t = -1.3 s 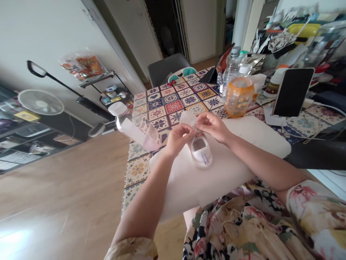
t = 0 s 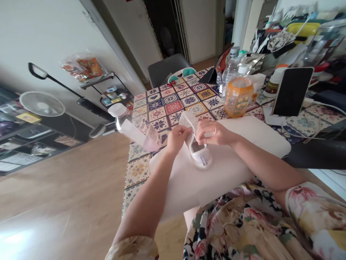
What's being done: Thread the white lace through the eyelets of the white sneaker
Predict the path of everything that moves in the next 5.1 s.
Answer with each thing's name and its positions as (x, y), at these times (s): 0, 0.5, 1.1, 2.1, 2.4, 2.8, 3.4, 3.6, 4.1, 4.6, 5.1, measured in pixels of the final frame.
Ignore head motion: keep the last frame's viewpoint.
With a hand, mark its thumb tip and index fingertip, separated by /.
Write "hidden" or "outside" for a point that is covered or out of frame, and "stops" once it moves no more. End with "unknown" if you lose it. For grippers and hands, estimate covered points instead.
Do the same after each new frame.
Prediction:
white shoelace: (194, 131) (194, 132) (194, 134) (196, 139) (196, 139) (194, 134) stops
left hand: (190, 130)/(189, 133) (189, 130)/(189, 133) (193, 137)/(191, 138) (195, 140)/(191, 140) (196, 141)/(191, 140) (191, 135)/(189, 139) (149, 124)/(157, 130) (179, 136)/(179, 134) (198, 134)/(195, 134) (197, 132)/(194, 131) (193, 127)/(188, 130)
right hand: (196, 144)/(201, 144) (197, 146)/(202, 146) (193, 135)/(198, 135) (201, 139)/(201, 138) (200, 137)/(201, 136) (198, 134)/(201, 135) (234, 91)/(229, 101) (215, 106)/(213, 111) (200, 128)/(200, 133) (196, 135)/(196, 135) (199, 131)/(199, 131)

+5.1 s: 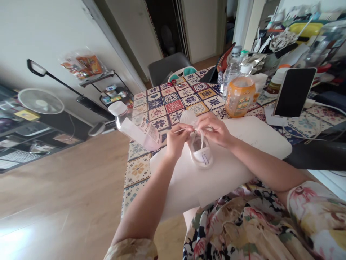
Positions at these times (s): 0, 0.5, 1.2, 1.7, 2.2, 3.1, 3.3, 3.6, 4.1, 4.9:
left hand: (193, 127)/(189, 130) (177, 122)/(172, 128) (187, 140)/(183, 146) (184, 136)/(185, 137) (194, 135)/(192, 134) (197, 132)/(191, 131) (197, 131)/(193, 130) (197, 131)/(193, 131) (190, 128)/(187, 133) (194, 134)/(191, 135)
right hand: (199, 131)/(200, 131) (222, 104)/(223, 111) (202, 138)/(205, 137) (205, 130)/(203, 131) (195, 132)/(195, 130) (195, 133)/(195, 130) (196, 132)/(196, 132) (194, 136)/(196, 134) (198, 143)/(201, 143) (197, 139)/(199, 136)

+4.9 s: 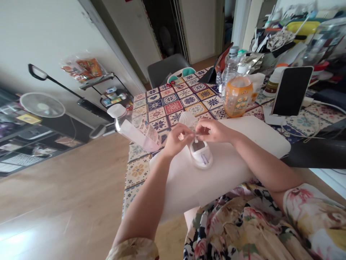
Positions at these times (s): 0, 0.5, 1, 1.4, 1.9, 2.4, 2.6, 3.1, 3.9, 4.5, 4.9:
white shoelace: (195, 136) (197, 135) (197, 138) (197, 135) (193, 130) (193, 133) (192, 131) (193, 132) (197, 129) (194, 132) (193, 133)
left hand: (193, 134)/(190, 136) (198, 140)/(193, 138) (197, 140)/(192, 139) (198, 140)/(192, 140) (182, 132)/(183, 139) (165, 129)/(169, 129) (193, 142)/(190, 142) (197, 133)/(190, 124) (199, 136)/(195, 135) (194, 133)/(195, 132) (193, 128)/(190, 129)
right hand: (196, 139)/(198, 136) (212, 128)/(213, 139) (201, 139)/(201, 138) (200, 138)/(201, 138) (202, 122)/(205, 128) (227, 94)/(223, 101) (205, 117)/(206, 121) (196, 135)/(194, 137) (196, 132)/(200, 134) (197, 133)/(196, 133) (195, 134)/(194, 133)

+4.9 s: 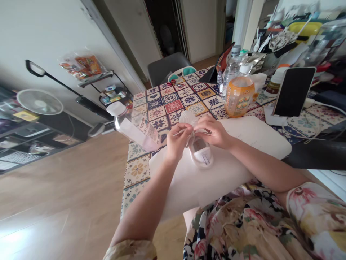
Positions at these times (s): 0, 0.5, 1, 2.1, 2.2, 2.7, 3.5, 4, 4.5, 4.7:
white shoelace: (193, 133) (195, 125) (193, 132) (193, 135) (193, 134) (193, 132) (195, 129) (194, 132) stops
left hand: (193, 128)/(191, 128) (182, 121)/(179, 127) (177, 123)/(174, 123) (184, 138)/(182, 141) (184, 138)/(182, 141) (195, 136)/(192, 133) (197, 132)/(192, 132) (193, 130)/(193, 130) (193, 130)/(189, 134) (189, 130)/(186, 132)
right hand: (196, 134)/(195, 132) (209, 117)/(209, 118) (216, 102)/(218, 111) (207, 140)/(208, 139) (207, 138)/(208, 136) (195, 131)/(193, 129) (196, 129)/(196, 127) (194, 133)/(195, 135) (195, 133)/(196, 135) (198, 141)/(202, 142)

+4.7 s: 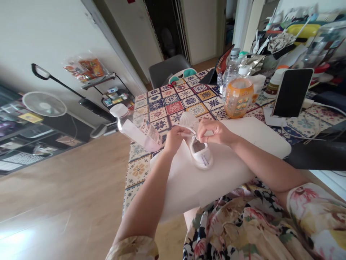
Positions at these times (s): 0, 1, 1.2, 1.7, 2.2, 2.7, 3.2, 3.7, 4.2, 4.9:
white shoelace: (195, 134) (195, 139) (195, 140) (199, 142) (198, 135) (199, 136) (199, 131) (194, 134) (193, 131) (198, 134)
left hand: (189, 131)/(187, 133) (194, 139)/(192, 137) (195, 142)/(192, 138) (196, 141)/(193, 138) (196, 140)/(193, 137) (196, 140)/(192, 139) (199, 135)/(197, 135) (157, 118)/(164, 127) (197, 139)/(196, 129) (202, 138)/(196, 136)
right hand: (198, 141)/(202, 142) (197, 139)/(192, 140) (194, 137)/(193, 138) (200, 138)/(202, 134) (197, 139)/(199, 131) (196, 136)/(201, 128) (200, 129)/(205, 125) (222, 104)/(224, 103) (198, 130)/(201, 131) (199, 128)/(203, 131)

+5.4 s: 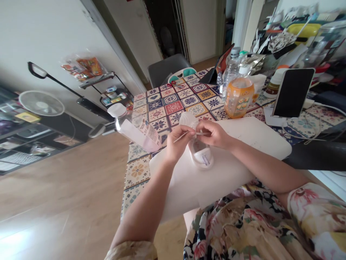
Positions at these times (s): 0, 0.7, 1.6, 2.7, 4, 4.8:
left hand: (195, 132)/(193, 132) (166, 117)/(166, 124) (188, 137)/(184, 146) (194, 136)/(193, 135) (195, 132)/(193, 133) (186, 131)/(188, 132)
right hand: (197, 138)/(197, 137) (218, 105)/(218, 114) (200, 131)/(211, 137) (196, 130)/(194, 130) (193, 136)/(196, 134) (197, 148)/(202, 147)

